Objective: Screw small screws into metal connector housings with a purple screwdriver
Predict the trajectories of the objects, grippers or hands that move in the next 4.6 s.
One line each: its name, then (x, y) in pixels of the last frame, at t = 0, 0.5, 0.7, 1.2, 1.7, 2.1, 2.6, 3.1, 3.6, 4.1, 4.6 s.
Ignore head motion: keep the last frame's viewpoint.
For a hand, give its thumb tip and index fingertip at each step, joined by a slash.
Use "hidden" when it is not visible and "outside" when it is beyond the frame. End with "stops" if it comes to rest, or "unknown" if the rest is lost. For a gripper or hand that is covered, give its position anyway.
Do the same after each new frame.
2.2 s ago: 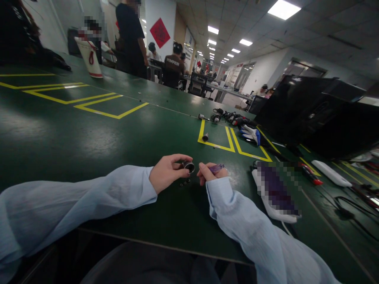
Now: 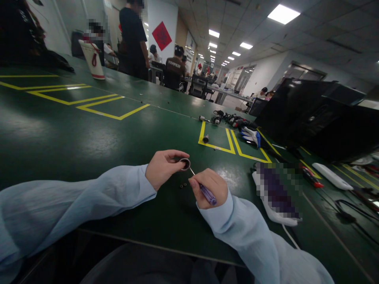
purple screwdriver: (204, 190) (217, 176) (212, 174) (213, 173) (220, 168) (209, 181) (202, 191) stops
small screw: (185, 185) (185, 185) (185, 185) (193, 193) hidden hidden hidden hidden hidden hidden hidden
left hand: (191, 164)/(189, 157) (188, 161)/(187, 155) (185, 158)/(186, 153) (181, 159)/(187, 153) (183, 162)/(188, 154) (187, 164)/(189, 155) stops
right hand: (192, 181)/(189, 187) (202, 168)/(199, 183) (198, 165)/(200, 181) (198, 170)/(202, 184) (213, 160)/(208, 170) (195, 175)/(193, 183) (188, 182)/(187, 187) stops

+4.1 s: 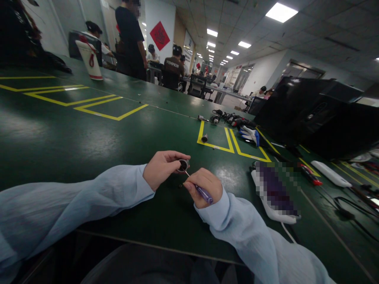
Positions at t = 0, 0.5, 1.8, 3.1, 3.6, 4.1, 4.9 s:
purple screwdriver: (201, 190) (202, 190) (208, 175) (201, 190) (212, 170) (211, 133) (200, 155)
metal connector housing: (183, 165) (183, 164) (181, 160) (182, 164) (158, 130) (144, 119) (144, 123)
metal connector housing: (204, 138) (204, 138) (204, 138) (204, 138) (204, 138) (204, 138) (185, 156)
left hand: (187, 165)/(191, 158) (187, 164)/(190, 159) (181, 160)/(186, 153) (186, 163)/(189, 157) (159, 133)/(161, 122) (147, 121)/(143, 109) (159, 131)/(159, 120)
right hand: (186, 184)/(185, 189) (186, 183)/(185, 188) (195, 169)/(196, 182) (187, 182)/(184, 186) (202, 162)/(199, 166) (203, 139)/(204, 137) (186, 154)/(194, 153)

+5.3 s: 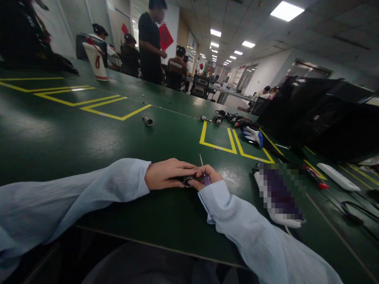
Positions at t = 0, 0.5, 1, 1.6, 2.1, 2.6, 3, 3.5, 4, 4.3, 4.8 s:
purple screwdriver: (205, 177) (201, 184) (214, 176) (212, 175) (216, 173) (211, 184) (205, 188) (203, 191) (207, 187) (209, 184) (207, 189)
metal connector housing: (187, 181) (185, 167) (183, 163) (184, 161) (184, 160) (185, 161) (185, 162) stops
left hand: (186, 187)/(200, 176) (187, 181)/(192, 180) (182, 174)/(191, 176) (186, 169)/(191, 155) (186, 166)/(188, 154) (189, 165)/(191, 154) (191, 164)/(191, 155) (191, 164)/(191, 156) (191, 165)/(192, 157) stops
right hand: (189, 181)/(198, 178) (191, 189)/(194, 185) (202, 170)/(198, 169) (199, 169)/(198, 182) (204, 167)/(202, 176) (197, 178)/(192, 177) (193, 181)/(187, 178) (192, 182)/(187, 181) (194, 178)/(188, 179) (195, 178)/(189, 178) (193, 181)/(188, 180)

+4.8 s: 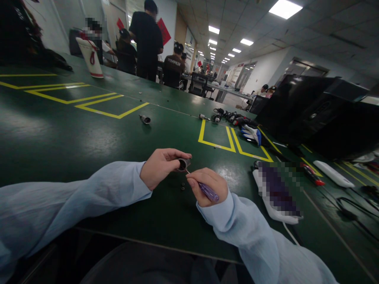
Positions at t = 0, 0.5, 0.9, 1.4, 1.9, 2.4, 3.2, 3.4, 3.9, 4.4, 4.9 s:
purple screwdriver: (205, 189) (216, 181) (209, 176) (211, 170) (208, 180) (199, 189) (209, 173) (209, 172) (214, 170) (204, 180) (201, 185)
metal connector housing: (183, 164) (181, 162) (178, 155) (181, 156) (182, 158) (181, 161) (181, 157) (181, 157) (182, 158) (182, 161) (181, 162)
left hand: (186, 165)/(191, 157) (185, 163)/(188, 157) (181, 157)/(185, 151) (183, 158)/(186, 149) (187, 162)/(188, 151) (188, 162)/(188, 153) (182, 160)/(185, 151) (183, 161)/(185, 151) (183, 162)/(186, 152) (185, 161)/(188, 155) (185, 161)/(188, 155)
right hand: (191, 181)/(186, 180) (198, 174)/(193, 180) (194, 173)/(193, 185) (203, 162)/(200, 172) (196, 174)/(190, 174) (189, 180)/(184, 179) (195, 168)/(193, 180) (194, 168)/(194, 179) (203, 165)/(197, 166) (192, 174)/(187, 172) (190, 179)/(184, 175)

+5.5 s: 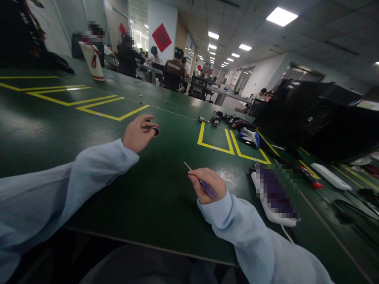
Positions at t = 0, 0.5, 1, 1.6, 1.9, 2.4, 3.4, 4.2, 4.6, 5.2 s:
purple screwdriver: (204, 185) (202, 179) (199, 183) (210, 174) (220, 167) (217, 180) (211, 186) (212, 181) (212, 175) (211, 174)
metal connector housing: (155, 131) (135, 120) (138, 122) (152, 137) (183, 167) (183, 171) (183, 174) (182, 172) (181, 170) (180, 169)
left hand: (156, 132)/(153, 120) (138, 122)/(135, 109) (145, 124)/(142, 116) (159, 145)/(157, 137) (193, 179)/(190, 167) (195, 177)/(188, 174) (191, 177)/(188, 178) (190, 175)/(187, 176) stops
right hand: (192, 179)/(186, 176) (191, 174)/(185, 173) (188, 180)/(183, 178) (196, 170)/(191, 171) (214, 160)/(208, 164) (207, 175)/(202, 178) (200, 178)/(195, 183) (200, 176)/(197, 179) (202, 172)/(201, 174) (202, 171)/(200, 173)

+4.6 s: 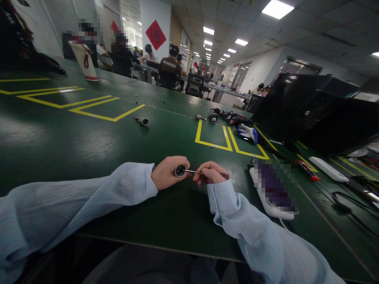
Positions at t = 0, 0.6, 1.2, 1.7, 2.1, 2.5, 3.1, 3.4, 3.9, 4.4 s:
purple screwdriver: (210, 174) (209, 173) (209, 174) (209, 183) (210, 179) (210, 179) (210, 186) (212, 181) (213, 175) (213, 178)
right hand: (201, 172)/(199, 173) (201, 171)/(199, 172) (199, 172)/(197, 173) (197, 176)/(192, 179) (197, 174)/(193, 177) (197, 173)/(194, 176) (198, 178)/(193, 183) (199, 177)/(195, 182) (202, 173)/(199, 176) (201, 177)/(197, 180)

